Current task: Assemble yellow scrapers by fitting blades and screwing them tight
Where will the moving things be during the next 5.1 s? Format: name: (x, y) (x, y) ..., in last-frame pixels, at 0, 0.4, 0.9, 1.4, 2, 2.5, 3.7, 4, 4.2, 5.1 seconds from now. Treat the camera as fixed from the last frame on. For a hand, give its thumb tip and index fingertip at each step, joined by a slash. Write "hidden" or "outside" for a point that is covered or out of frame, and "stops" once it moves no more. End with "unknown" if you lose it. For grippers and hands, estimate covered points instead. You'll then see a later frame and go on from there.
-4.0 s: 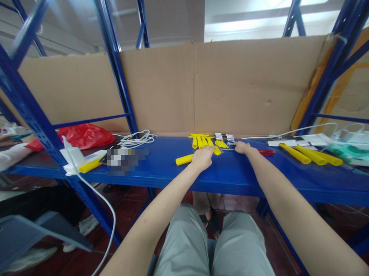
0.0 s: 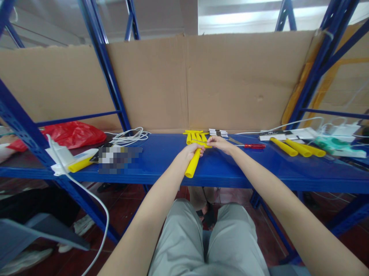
red-handled screwdriver: (246, 146) (246, 146) (246, 146) (245, 146) (243, 142) (237, 143) (237, 145) (237, 146) (236, 147) (233, 148)
right hand: (206, 144)/(208, 143) (205, 146)/(207, 143) (212, 136)/(213, 136) (245, 145)/(246, 145) (240, 143)/(240, 141) (236, 144)/(235, 142) (235, 146)/(236, 146) (235, 147)/(235, 146) (235, 148)/(235, 147) (231, 148)/(233, 152)

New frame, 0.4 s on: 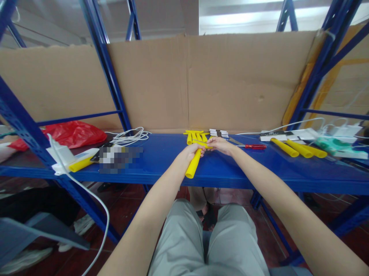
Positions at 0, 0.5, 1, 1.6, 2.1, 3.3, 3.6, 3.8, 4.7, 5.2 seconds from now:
red-handled screwdriver: (246, 146) (246, 146) (246, 146) (243, 142) (238, 143) (237, 146) (237, 146) (237, 147) (234, 148) (231, 149)
left hand: (205, 150)/(206, 144) (203, 149)/(206, 145) (203, 147)/(205, 144) (201, 146)/(202, 143) (202, 147)/(203, 143) (205, 148)/(205, 145) (204, 149)/(205, 146) (203, 150)/(205, 147) (200, 150)/(201, 148) (196, 148)/(197, 149)
right hand: (206, 146)/(208, 143) (213, 136)/(214, 136) (245, 145)/(246, 145) (240, 143)/(241, 141) (237, 144)/(236, 142) (236, 147)/(236, 146) (236, 147)/(236, 146) (236, 148)/(236, 147) (232, 148)/(233, 153) (231, 152)/(233, 148)

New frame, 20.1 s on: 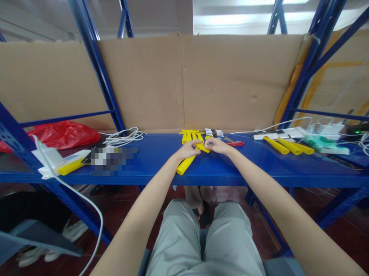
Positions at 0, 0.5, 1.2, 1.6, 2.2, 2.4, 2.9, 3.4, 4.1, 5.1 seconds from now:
yellow scraper: (190, 159) (190, 159) (189, 159) (189, 159) (190, 159) (190, 158) (199, 149) (191, 147) (192, 154) (193, 155)
left hand: (199, 153)/(202, 143) (199, 153)/(203, 144) (199, 153)/(203, 144) (199, 153)/(204, 144) (199, 152)/(204, 145) (199, 151)/(205, 147) (197, 156)/(206, 148) (200, 141)/(197, 132) (201, 148)/(200, 140) (203, 151)/(202, 141)
right hand: (205, 146)/(206, 148) (204, 147)/(206, 148) (204, 147)/(206, 149) (204, 147)/(206, 147) (206, 146)/(206, 143) (206, 145)/(205, 142) (205, 145)/(205, 141) (229, 137)/(225, 138) (221, 141)/(217, 139) (221, 141)/(219, 140)

